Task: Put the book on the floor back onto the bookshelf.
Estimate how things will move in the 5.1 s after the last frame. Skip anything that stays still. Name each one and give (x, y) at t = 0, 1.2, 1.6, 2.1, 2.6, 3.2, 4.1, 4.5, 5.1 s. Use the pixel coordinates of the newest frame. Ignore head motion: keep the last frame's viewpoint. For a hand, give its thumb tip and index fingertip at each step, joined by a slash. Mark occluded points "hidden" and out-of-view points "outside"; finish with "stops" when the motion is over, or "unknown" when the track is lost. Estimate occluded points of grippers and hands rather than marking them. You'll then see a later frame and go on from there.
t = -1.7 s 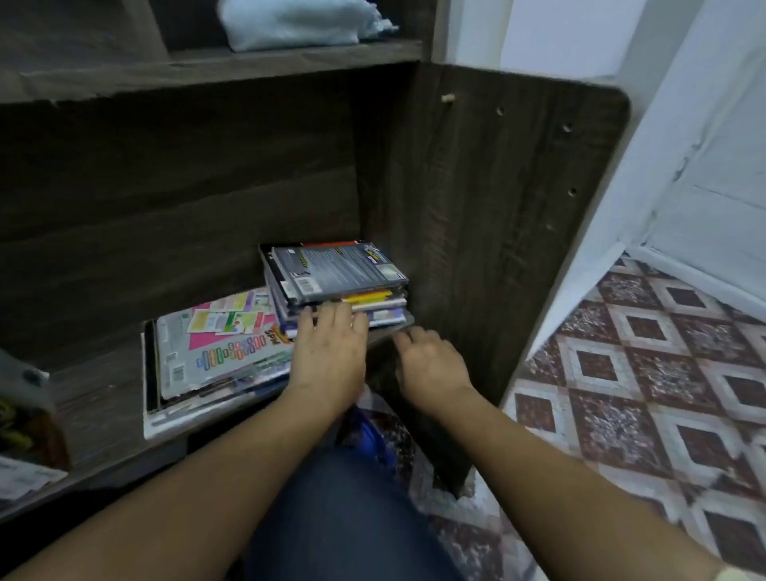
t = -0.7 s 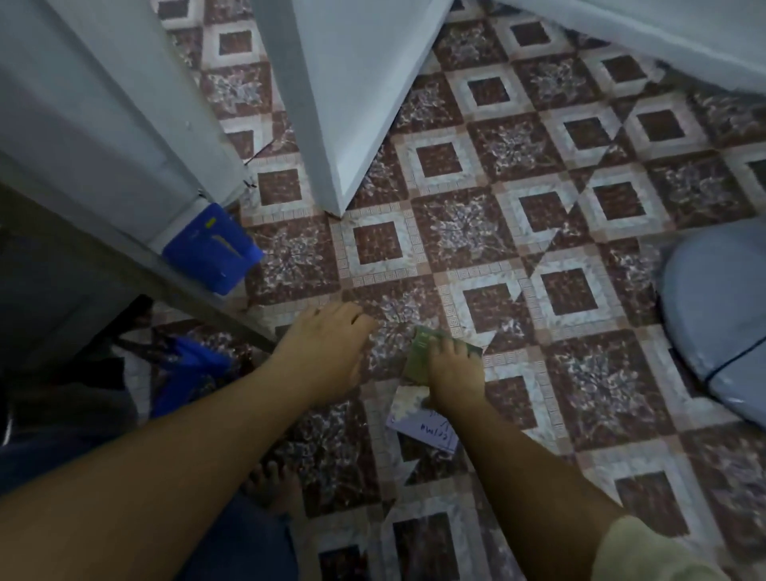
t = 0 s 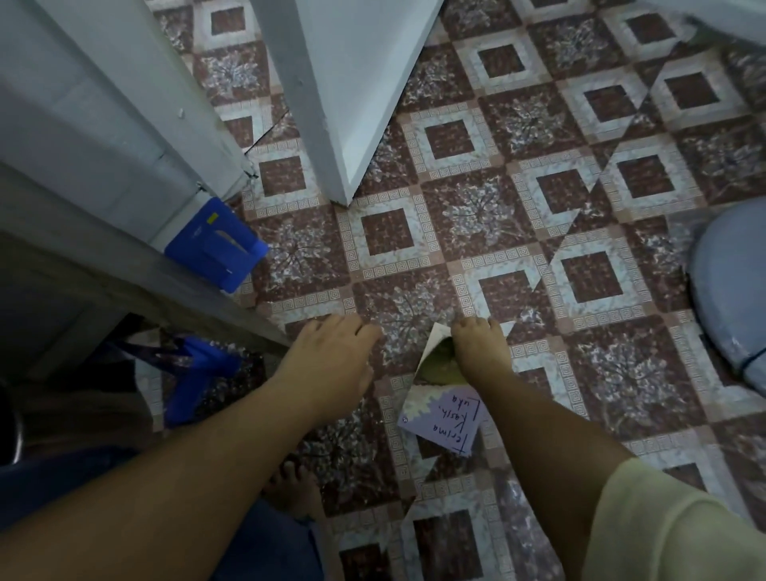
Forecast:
thick purple and green novel: (445, 395) (330, 412) (231, 439) hidden outside outside stops
left hand: (375, 357)/(383, 327) (269, 405)/(283, 360) (226, 440)/(210, 372) unknown
right hand: (461, 341)/(459, 321) (370, 368)/(384, 283) (301, 396)/(282, 369) unknown

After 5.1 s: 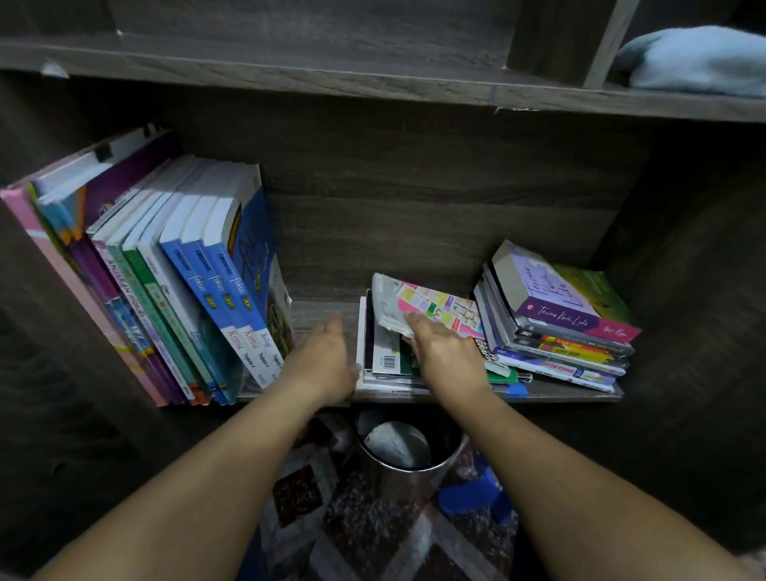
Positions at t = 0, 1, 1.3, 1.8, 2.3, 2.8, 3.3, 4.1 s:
thin pink and white booklet: (429, 311) (381, 327) (370, 313) (274, 247) (261, 248) (265, 275) stops
thin green comic with illustrated cover: (413, 357) (413, 357) (413, 357) (413, 357) (415, 329) (379, 333) (341, 278) (295, 286)
left hand: (360, 361)/(335, 308) (358, 368)/(361, 327) (375, 339)/(359, 321) (298, 306)/(293, 253) (283, 315)/(271, 260) (348, 375)/(364, 353) (334, 317)/(321, 314) (332, 337)/(328, 328)
right hand: (419, 335)/(409, 306) (419, 386)/(408, 341) (412, 329)/(402, 304) (431, 389)/(412, 336) (441, 372)/(411, 336) (416, 365)/(413, 332) (400, 350)/(396, 296) (435, 381)/(415, 345)

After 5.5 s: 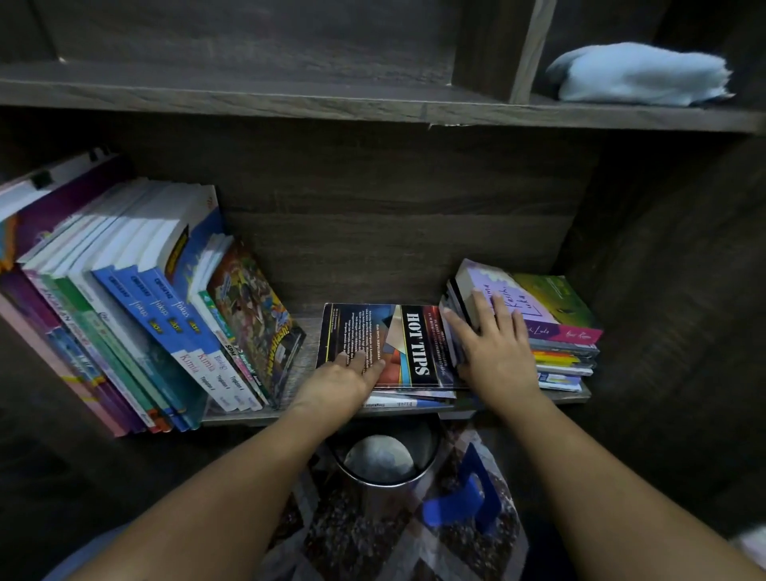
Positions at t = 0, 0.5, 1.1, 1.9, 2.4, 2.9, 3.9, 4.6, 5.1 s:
thin pink and white booklet: (208, 300) (208, 300) (208, 300) (208, 300) (208, 300) hidden hidden (211, 299) (275, 321)
thin green comic with illustrated cover: (251, 317) (251, 317) (251, 317) (251, 317) (251, 317) hidden hidden (242, 296) (311, 280)
black Hot Tips book: (389, 345) (389, 342) (365, 350) (362, 339) (344, 287) (246, 305) (226, 357) (137, 447) (201, 340)
left hand: (354, 382)/(380, 349) (346, 376)/(385, 346) (307, 390)/(347, 351) (324, 383)/(348, 348) (344, 353)/(327, 318) (233, 311)/(181, 255) (165, 305)/(178, 203) (66, 359)/(91, 229) (139, 261)/(156, 144)
right hand: (456, 352)/(447, 298) (457, 355)/(448, 334) (455, 364)/(445, 340) (433, 367)/(413, 334) (377, 327)/(363, 265) (321, 373)/(296, 343) (304, 350)/(282, 303) (210, 322)/(220, 281) (304, 303)/(305, 274)

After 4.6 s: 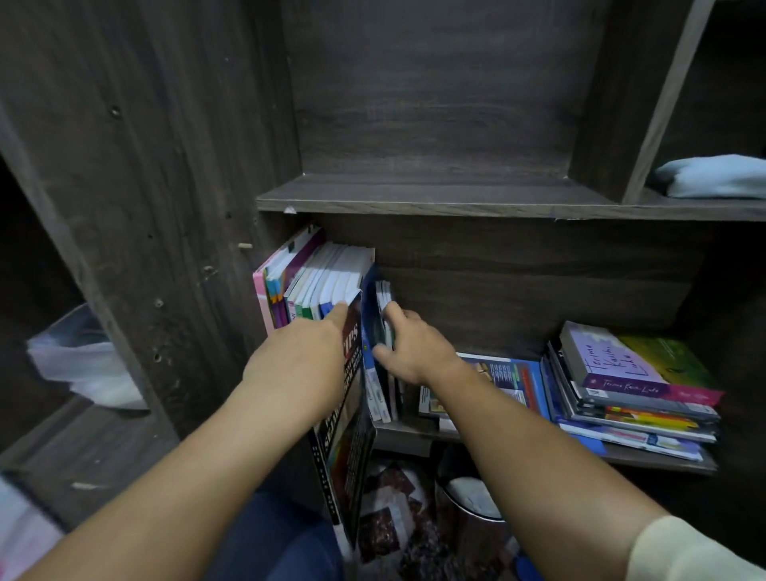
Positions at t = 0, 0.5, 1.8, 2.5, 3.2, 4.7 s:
thin pink and white booklet: (383, 329) (418, 349) (382, 319) stops
thin green comic with illustrated cover: (391, 329) (440, 323) (388, 335) stops
black Hot Tips book: (345, 419) (376, 354) (379, 313) stops
green comic with blue illustrated back: (491, 386) (491, 386) (491, 386) (482, 382) (482, 384) (411, 324)
left hand: (323, 356)/(342, 282) (353, 301)/(372, 231) (363, 334)/(321, 284) (450, 395)/(448, 375) (464, 421)/(458, 388) (401, 374)/(391, 311)
right hand: (377, 345)/(383, 317) (438, 339)/(440, 317) (381, 397)/(381, 343) (517, 408)/(512, 398) (521, 421)/(522, 383) (493, 406)/(474, 385)

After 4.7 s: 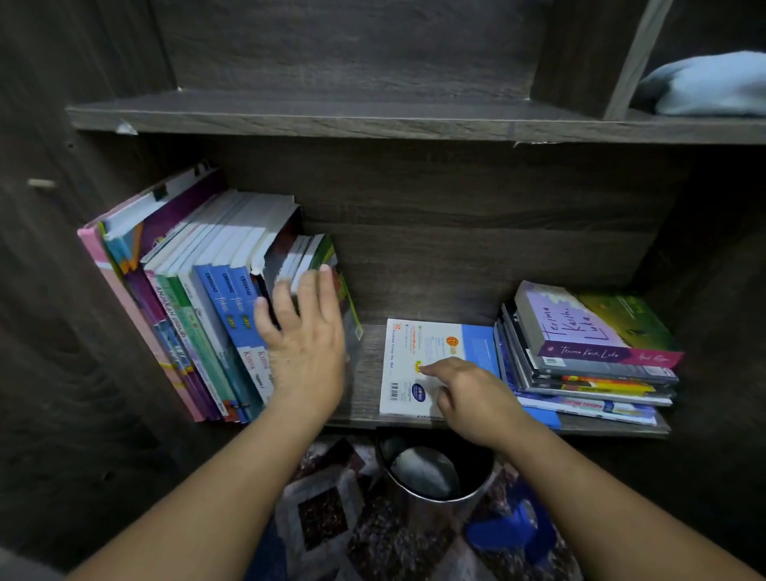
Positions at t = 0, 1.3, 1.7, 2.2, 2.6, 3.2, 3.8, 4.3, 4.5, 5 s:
thick purple and green novel: (596, 325) (579, 328) (496, 308) (360, 303) (338, 313) (340, 318) (340, 318) (355, 277) (366, 276) (355, 274)
green comic with blue illustrated back: (335, 294) (321, 300) (319, 256) (311, 286) stops
gray paperback: (604, 369) (604, 369) (604, 369) (604, 369) (604, 369) (604, 369) (604, 369) (601, 343) (595, 345) (531, 343)
left hand: (329, 355)/(310, 277) (421, 370)/(408, 306) (355, 333)/(343, 273) (275, 331)/(260, 261) (277, 332)/(269, 264) (292, 322)/(284, 277) (436, 376)/(435, 338) (382, 330)/(358, 288) (389, 335)/(367, 285) (415, 345)/(404, 292)
right hand: (439, 386)/(418, 361) (520, 358)/(542, 328) (456, 351)/(471, 314) (345, 306)/(371, 297) (335, 378)/(350, 303) (375, 348)/(367, 305) (530, 370)/(524, 342) (554, 385)/(547, 334) (554, 380)/(537, 334) (520, 358)/(551, 333)

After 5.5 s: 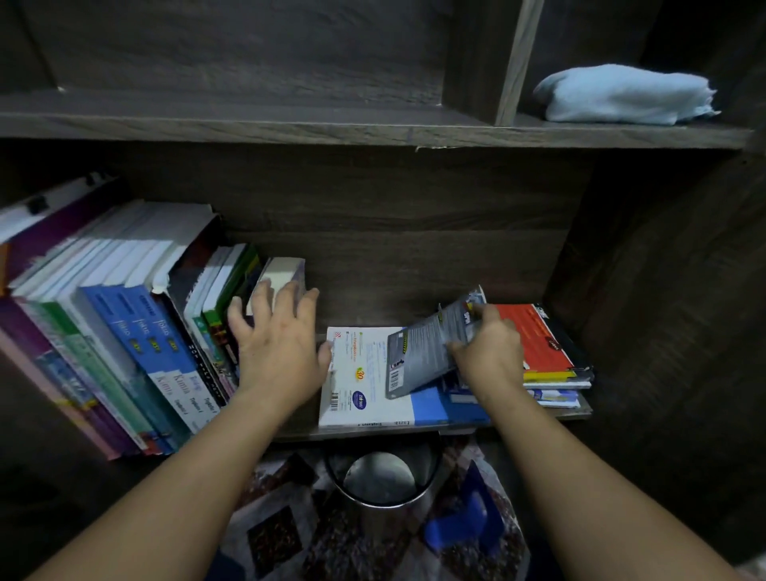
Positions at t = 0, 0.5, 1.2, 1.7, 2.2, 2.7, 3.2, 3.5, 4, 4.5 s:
gray paperback: (434, 345) (357, 318) (297, 302) (287, 309) (287, 287) (291, 327) stops
blue and white textbook: (385, 381) (385, 381) (385, 381) (385, 381) (385, 381) (398, 375) (401, 373) (395, 377) (395, 369) (407, 317)
left hand: (327, 343)/(308, 291) (331, 316)/(329, 283) (293, 308)/(295, 295) (309, 364)/(278, 298) (310, 365)/(303, 310) (379, 425)/(369, 390) (364, 405)/(382, 382) (374, 415)/(373, 403) (354, 390)/(366, 375) (347, 322)/(358, 294)
right hand: (450, 339)/(477, 304) (357, 350)/(382, 308) (400, 373)/(390, 348) (437, 402)/(442, 340) (420, 419)/(404, 367) (472, 396)/(468, 333) (468, 387)/(461, 335) (473, 385)/(460, 335) (466, 410)/(460, 385) (501, 276)/(482, 273)

